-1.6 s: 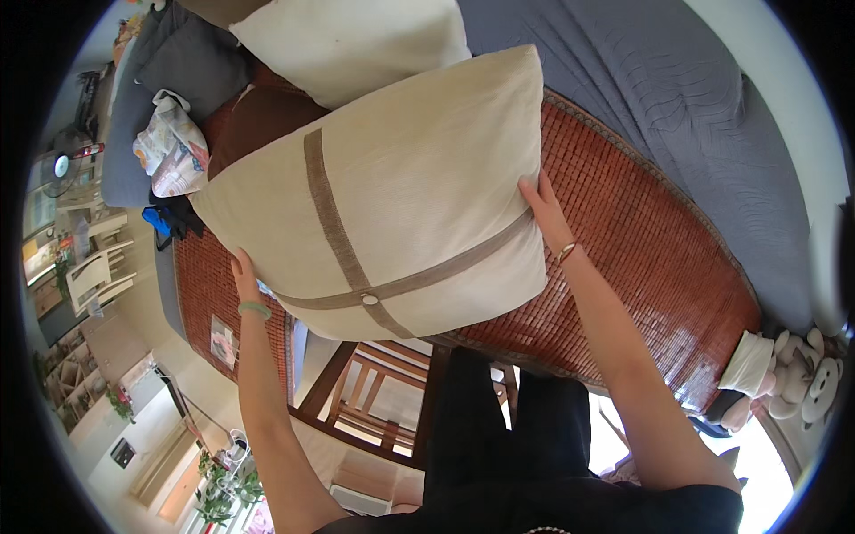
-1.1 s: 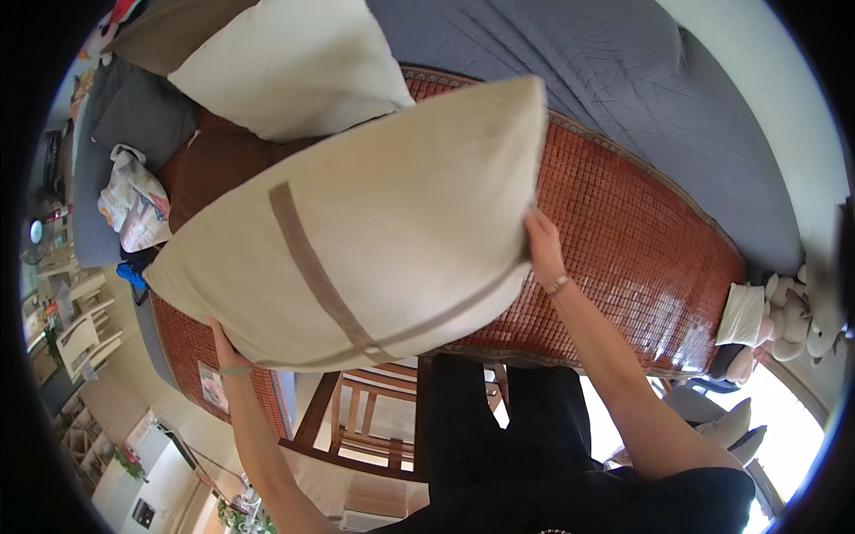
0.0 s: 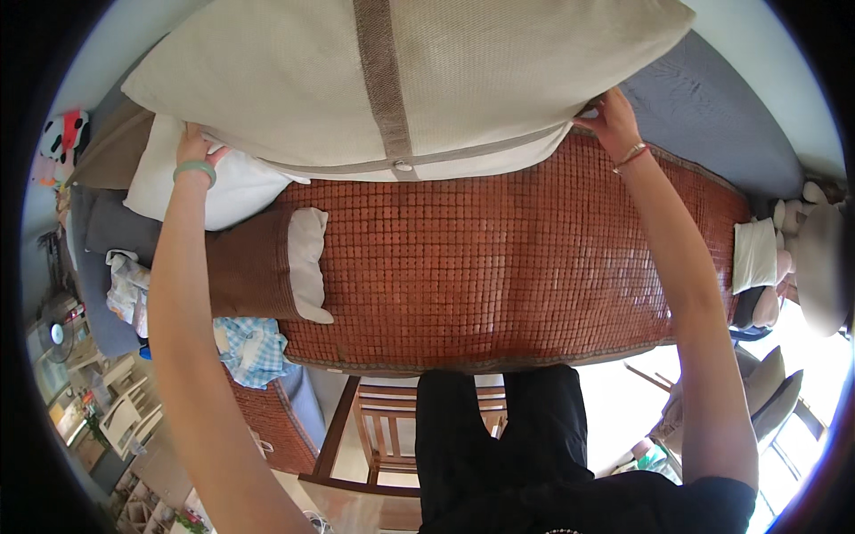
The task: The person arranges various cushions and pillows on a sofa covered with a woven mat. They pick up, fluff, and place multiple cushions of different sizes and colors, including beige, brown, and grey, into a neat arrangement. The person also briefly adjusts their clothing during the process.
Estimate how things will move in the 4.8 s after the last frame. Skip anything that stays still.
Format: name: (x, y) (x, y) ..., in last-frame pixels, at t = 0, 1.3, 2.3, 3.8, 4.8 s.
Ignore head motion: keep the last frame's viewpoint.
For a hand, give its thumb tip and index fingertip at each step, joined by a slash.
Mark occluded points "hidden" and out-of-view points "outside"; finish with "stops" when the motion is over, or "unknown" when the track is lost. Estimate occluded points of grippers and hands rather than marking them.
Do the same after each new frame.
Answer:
large beige cushion with brown cross straps: (401, 80) (402, 112) stops
brown ribbed pillow with beige back: (261, 264) (261, 264) (261, 264) (485, 275) outside
left hand: (202, 107)/(204, 112) (270, 308)/(260, 318) (351, 276)/(340, 271) (389, 293)/(374, 288) unknown
right hand: (601, 78)/(590, 78) (313, 289)/(339, 275) (625, 267)/(628, 261) (604, 268)/(605, 258) unknown

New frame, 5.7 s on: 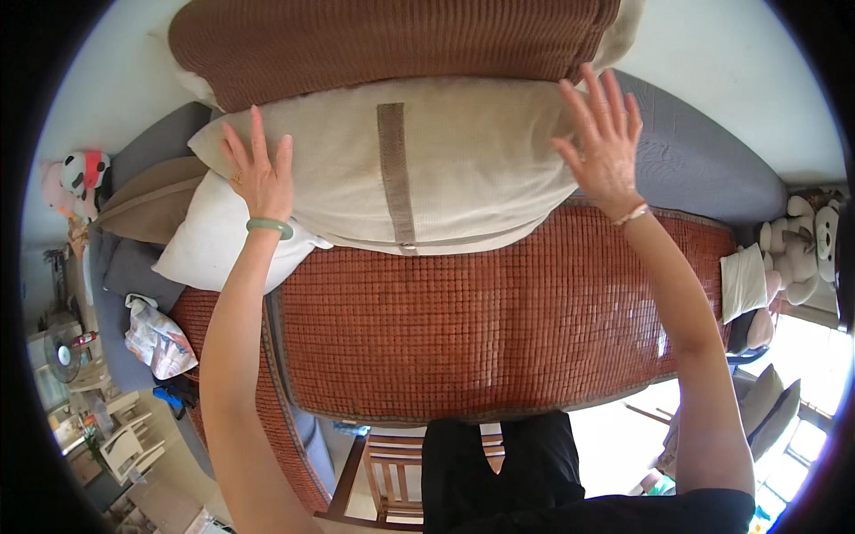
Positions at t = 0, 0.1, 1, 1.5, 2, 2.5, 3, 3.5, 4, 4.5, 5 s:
large beige cushion with brown cross straps: (407, 163) (407, 163) (449, 172) stops
brown ribbed pillow with beige back: (779, 419) (779, 419) (779, 419) (779, 419) (779, 419) (779, 419) (779, 419) (757, 445) (778, 451) (718, 381) (680, 363)
left hand: (281, 132)/(242, 108) (282, 131)/(244, 107) (395, 287)/(369, 274) (623, 331)/(619, 323) (673, 363)/(675, 354) (727, 414)/(726, 411) (750, 424)/(744, 420) (755, 433)/(748, 425) (777, 447)/(780, 441) (713, 366)/(706, 356) (643, 385)/(631, 377)
right hand: (553, 127)/(574, 72) (535, 126)/(548, 74) (571, 249)/(585, 220) (662, 329)/(644, 316) (714, 389)/(696, 364) (732, 454)/(731, 428) (710, 491)/(708, 479) (707, 482)/(707, 472) (734, 485)/(737, 479) (720, 402)/(716, 403) (704, 389)/(704, 378)

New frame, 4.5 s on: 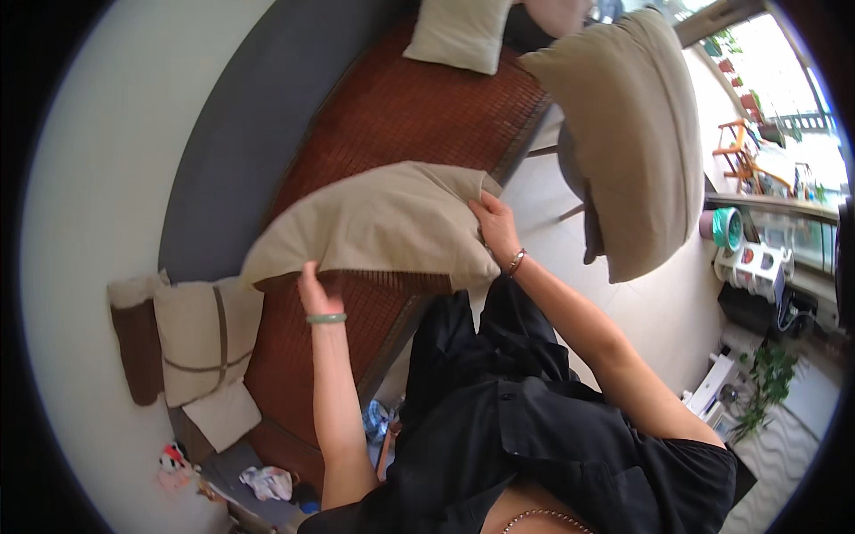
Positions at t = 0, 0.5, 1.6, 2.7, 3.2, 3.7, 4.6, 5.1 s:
brown ribbed pillow with beige back: (381, 227) (369, 244) stops
left hand: (313, 262)/(317, 251) (353, 301)/(355, 298) (588, 151)/(577, 147) (590, 319)/(590, 296) (581, 314)/(586, 301) (574, 327)/(589, 298) (535, 307)/(515, 313) (487, 297)/(477, 304)
right hand: (472, 202)/(470, 207) (455, 206)/(456, 188) (650, 267)/(642, 270) (644, 309)/(632, 290) (644, 311)/(629, 287) (649, 307)/(634, 291) (618, 293)/(619, 298) (647, 269)/(643, 272)

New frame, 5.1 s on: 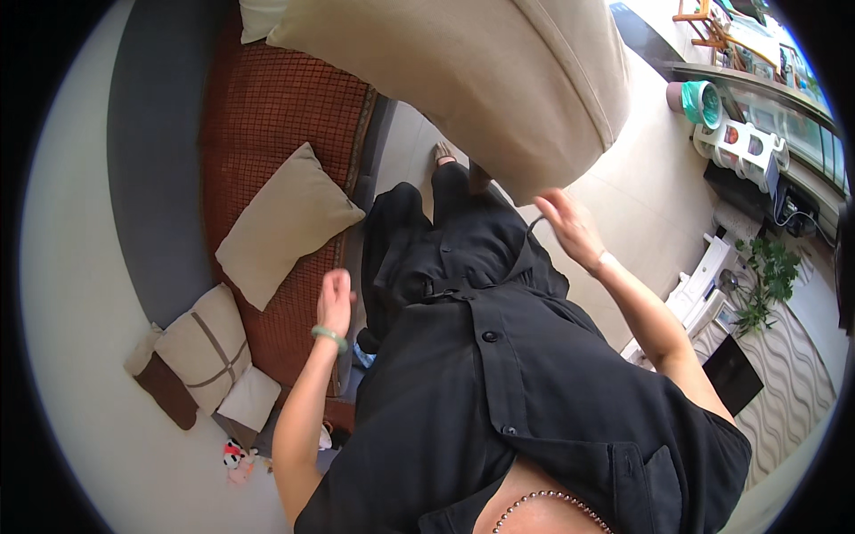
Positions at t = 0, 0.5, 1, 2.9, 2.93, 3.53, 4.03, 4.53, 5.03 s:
large beige cushion with brown cross straps: (488, 77) (488, 77) (488, 77) (488, 77) (488, 77) (488, 77) (488, 77) (473, 28) (467, 6)
left hand: (353, 275)/(354, 278) (370, 307)/(369, 319) (352, 298)/(357, 305) (444, 314)/(443, 291) (442, 316)/(441, 293) (430, 293)/(447, 277) (388, 17)/outside outside (206, 9)/(241, 20)
right hand: (533, 208)/(537, 206) (543, 224)/(542, 239) (531, 215)/(536, 225) (490, 286)/(484, 277) (488, 288)/(481, 280) (509, 270)/(495, 265) (618, 136)/(613, 127) (621, 130)/(599, 124) (699, 116)/(673, 99)

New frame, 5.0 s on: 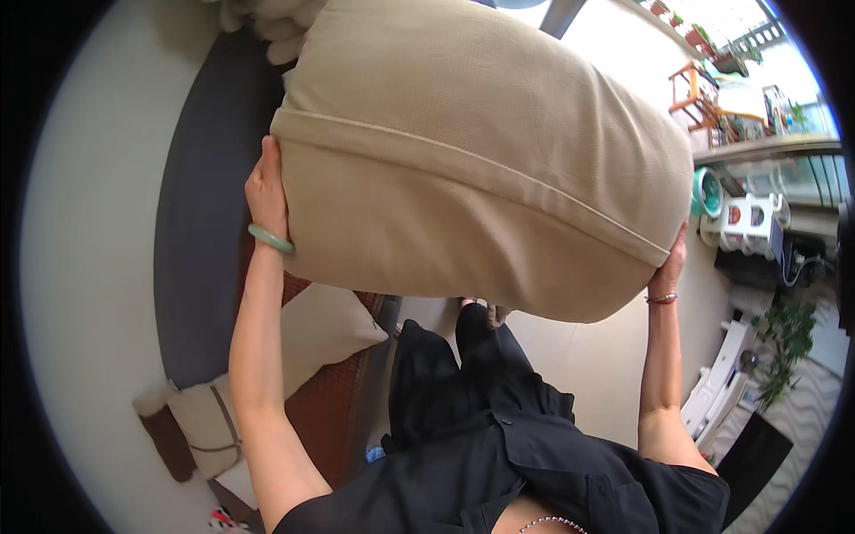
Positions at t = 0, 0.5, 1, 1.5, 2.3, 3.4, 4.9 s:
brown ribbed pillow with beige back: (325, 331) (325, 331) (325, 331) (325, 331) (325, 331) (325, 331) (304, 333)
large beige cushion with brown cross straps: (474, 160) (300, 314) (298, 346) (229, 276) (194, 299) (192, 332) (204, 334)
left hand: (267, 141)/(294, 154) (213, 386)/(231, 370) (250, 412)/(263, 406) (185, 359)/(190, 349) (161, 381)/(169, 376) (182, 404)/(189, 407) (276, 400)/(284, 400)
right hand: (684, 225)/(661, 215) (459, 171)/(453, 180) (291, 213)/(300, 218) (259, 152)/(260, 149) (183, 173)/(190, 169) (163, 228)/(168, 216) (351, 300)/(371, 302)

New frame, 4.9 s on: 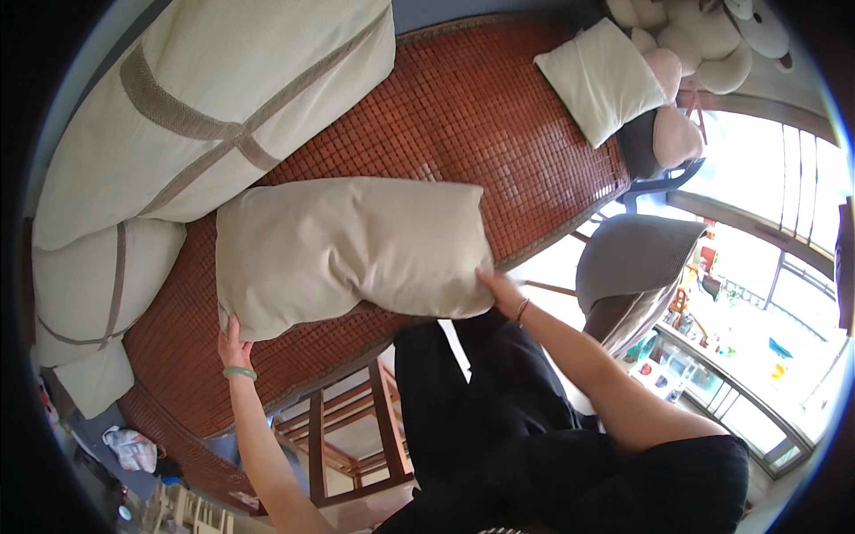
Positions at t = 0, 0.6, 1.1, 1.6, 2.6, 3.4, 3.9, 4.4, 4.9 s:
brown ribbed pillow with beige back: (354, 251) (373, 239) (363, 227) (290, 208) (128, 23) hidden hidden hidden hidden
large beige cushion with brown cross straps: (207, 107) (207, 107) (207, 107) (207, 107) (207, 107) (209, 101) (244, 66) stops
taupe square cushion: (628, 318) (628, 318) (628, 318) (628, 318) (628, 318) (628, 318) (628, 318) (628, 318) (654, 288)
left hand: (226, 324)/(225, 321) (218, 313)/(218, 312) (290, 297)/(281, 299) (200, 401)/(170, 377) unknown
right hand: (476, 265)/(472, 274) (505, 152)/(509, 153) (474, 193)/(483, 175) (576, 130)/(570, 109) outside unknown

